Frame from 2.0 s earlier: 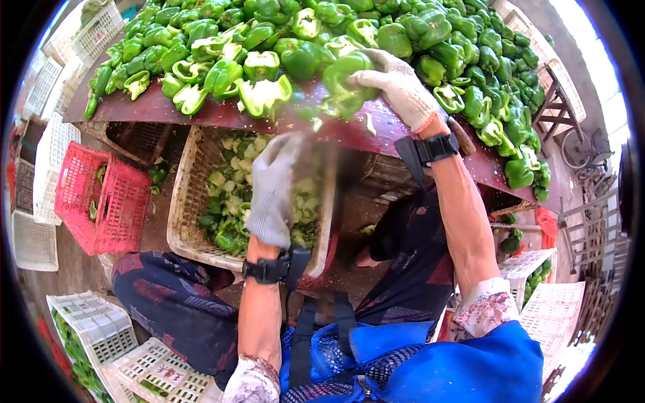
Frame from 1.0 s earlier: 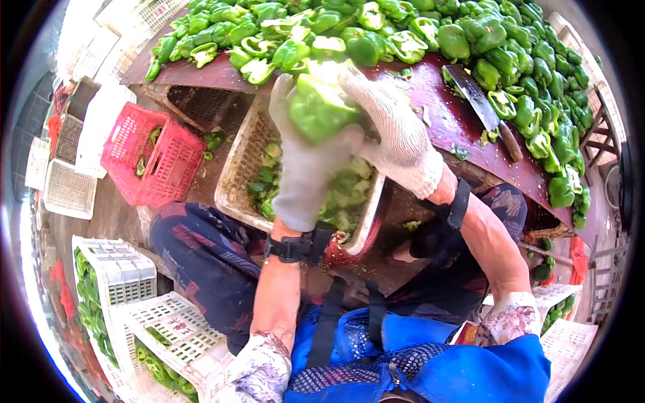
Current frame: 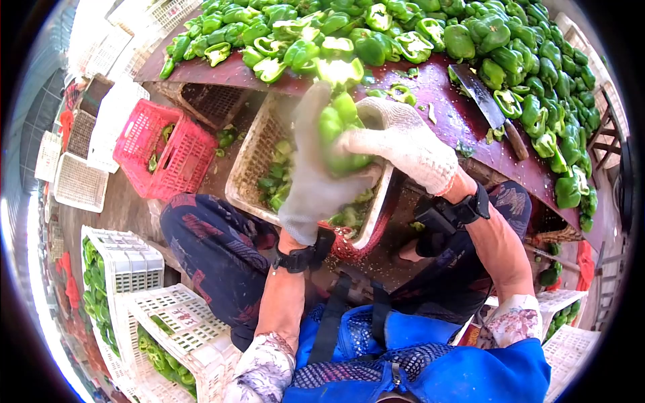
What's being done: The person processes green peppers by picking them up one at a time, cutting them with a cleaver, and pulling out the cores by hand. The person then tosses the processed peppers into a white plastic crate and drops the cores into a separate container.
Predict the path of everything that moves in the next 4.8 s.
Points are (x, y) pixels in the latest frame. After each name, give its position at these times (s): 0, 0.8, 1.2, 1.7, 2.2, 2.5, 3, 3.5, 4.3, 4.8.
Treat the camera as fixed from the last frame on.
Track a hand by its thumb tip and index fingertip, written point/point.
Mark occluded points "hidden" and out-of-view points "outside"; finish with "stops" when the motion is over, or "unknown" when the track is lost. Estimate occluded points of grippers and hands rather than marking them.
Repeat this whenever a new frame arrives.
green pepper with cut top: (341, 133) (328, 147) (333, 150) (327, 150) (326, 167) (307, 155) (313, 148) (318, 130) (335, 113) (334, 137)
left hand: (366, 162)/(318, 85) (290, 126)/(308, 124) (295, 128)/(311, 123) (311, 132)/(300, 122) (288, 136)/(308, 139) (253, 144)/(274, 123) (266, 149)/(274, 112) (299, 138)/(294, 117) (291, 131)/(297, 120) (274, 132)/(309, 115)
right hand: (346, 143)/(343, 127) (338, 158)/(314, 124) (336, 129)/(324, 117) (320, 165)/(312, 130) (323, 137)/(326, 110) (326, 144)/(333, 136) (318, 157)/(308, 138) (330, 160)/(314, 144) (339, 134)/(339, 101) (342, 133)/(321, 110)

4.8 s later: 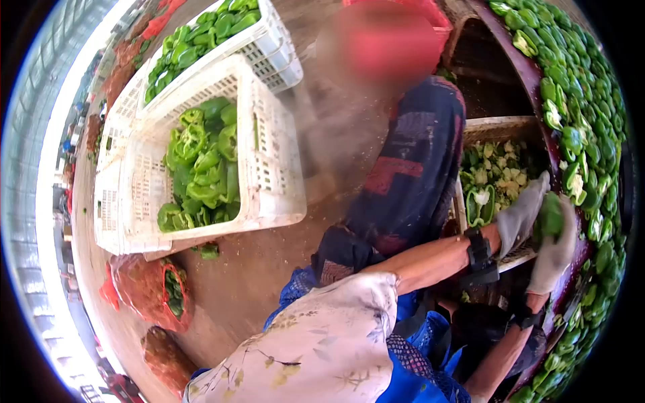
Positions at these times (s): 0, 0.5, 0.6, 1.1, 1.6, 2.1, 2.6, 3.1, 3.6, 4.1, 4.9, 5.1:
green pepper with cut top: (549, 217) (251, 98) (201, 192) stops
small green pepper piece: hidden hidden hidden hidden hidden hidden (411, 210) (587, 217) (503, 193) (117, 154) hidden hidden
curved green pepper piece: hidden hidden hidden hidden hidden hidden hidden hidden hidden hidden (379, 182) (514, 176)
left hand: (544, 169)/(548, 181) (518, 142)/(532, 162) (516, 137)/(529, 156) (388, 46)/(434, 105) (199, 115)/(197, 117) (193, 144)/(192, 129) (381, 200)/(398, 150) (466, 82)/(545, 101) (480, 138)/(525, 166) (128, 144)/(124, 137) (362, 189)/(357, 151) (368, 152)/(373, 111)
right hand: (554, 223)/(568, 202) (362, 137)/(377, 19) (428, 134)/(420, 76) (583, 181)/(572, 158) (556, 186)/(544, 173) (550, 185)/(538, 173) (398, 255)/(431, 100) (574, 195)/(600, 167) (494, 201)/(518, 145) (453, 204)/(452, 152) (345, 217)/(402, 123) (494, 166)/(513, 118)

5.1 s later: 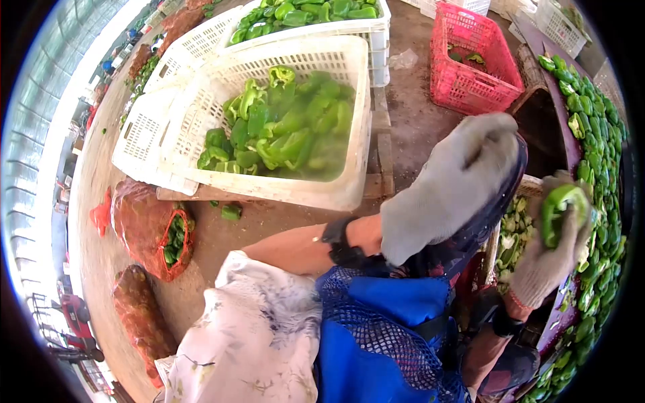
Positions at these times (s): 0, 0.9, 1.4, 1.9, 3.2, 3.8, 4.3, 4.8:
left hand: (510, 164)/(510, 140) (332, 126)/(344, 109) (245, 113)/(225, 105) (307, 174)/(320, 141) (252, 97)/(243, 100) (323, 167)/(339, 142) (335, 23)/(335, 30) (578, 185)/(564, 184)
right hand: (557, 201)/(571, 177) (470, 186)/(473, 154) (493, 201)/(494, 180) (483, 192)/(481, 172) (488, 210)/(489, 190) (485, 211)/(488, 188) (547, 269)/(551, 258) (554, 296)/(547, 307)

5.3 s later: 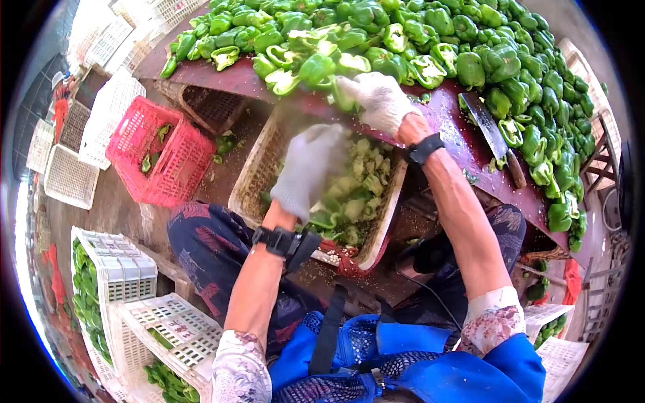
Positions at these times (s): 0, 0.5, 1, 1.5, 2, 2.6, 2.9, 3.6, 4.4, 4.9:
green pepper half: (345, 93) (332, 151) (337, 173) (337, 177) (317, 179) (325, 204) (318, 203) (322, 206) (328, 192) (309, 188)
left hand: (340, 129)/(342, 134) (331, 119)/(355, 120) (331, 157)/(341, 154) (340, 162)/(335, 149) (315, 174)/(311, 136) (334, 172)/(332, 152) (324, 171)/(327, 166) (331, 172)/(330, 167) (333, 185)/(312, 141) (275, 155)/(309, 135)
right hand: (365, 107)/(344, 80) (345, 167)/(342, 138) (338, 182)/(339, 163) (347, 151)/(339, 152) (345, 174)/(331, 150) (327, 215)/(329, 202) (325, 209)/(322, 197) (322, 224)/(324, 213) (331, 183)/(325, 166) (335, 176)/(318, 160)

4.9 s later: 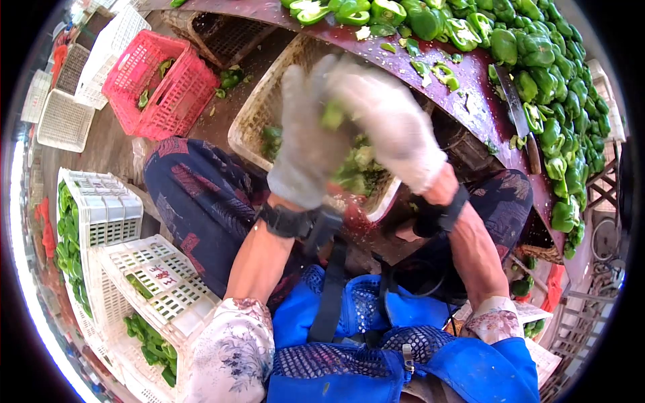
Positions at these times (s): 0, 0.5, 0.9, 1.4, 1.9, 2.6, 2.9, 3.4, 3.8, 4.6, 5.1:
green pepper half: (334, 113) (341, 58) (202, 93) hidden hidden hidden hidden hidden hidden hidden hidden
long green pepper half: hidden (323, 163) (323, 163) (331, 127) (335, 111) (333, 120) (341, 130) (325, 119) (340, 109) (348, 98) (410, 47)
left hand: (300, 69)/(339, 58) (261, 70)/(310, 60) (257, 93)/(293, 89) (261, 112)/(283, 114) (275, 94)/(298, 95) (311, 87)/(344, 92) (328, 99)/(346, 102) (299, 90)/(330, 94) (344, 111)/(349, 105) (298, 84)/(322, 77) (283, 78)/(304, 71)
right hand: (370, 101)/(354, 78) (336, 87)/(317, 65) (254, 137)/(224, 119) (324, 147)/(315, 144) (344, 100)/(348, 83) (355, 147)/(331, 126) (350, 163)/(342, 147) (382, 93)/(383, 72) (353, 130)/(345, 123) (353, 122)/(351, 85) (383, 72)/(410, 19)

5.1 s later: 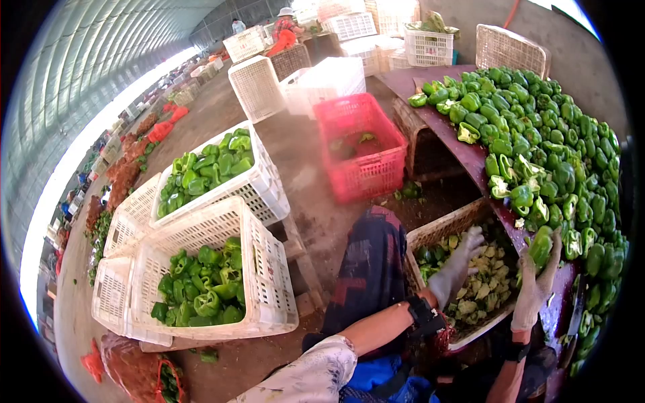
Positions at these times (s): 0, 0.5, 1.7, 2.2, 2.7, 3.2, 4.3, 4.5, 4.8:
long green pepper half: (540, 249) (503, 253) (504, 250) (506, 260) (525, 257) (531, 273) (520, 261) (503, 259) hidden
cleaver with wooden handle: (575, 314) (575, 314) (575, 314) (577, 310) (581, 306) (560, 284) (547, 252) (554, 264) (577, 288)
left hand: (477, 231)/(480, 231) (489, 228)/(503, 235) (501, 263)/(503, 246) (490, 257)/(508, 252) (519, 261)/(529, 253) (522, 273)/(520, 282) (516, 259)/(512, 269) (500, 256)/(496, 264) (492, 239)/(482, 242)
right hand: (524, 258)/(548, 234) (503, 260)/(510, 238) (557, 261)/(558, 251) (574, 330)/(580, 322) (570, 328)/(572, 324) (552, 313)/(570, 288) (537, 284)/(545, 269) (549, 295)/(568, 269) (572, 305)/(584, 289)

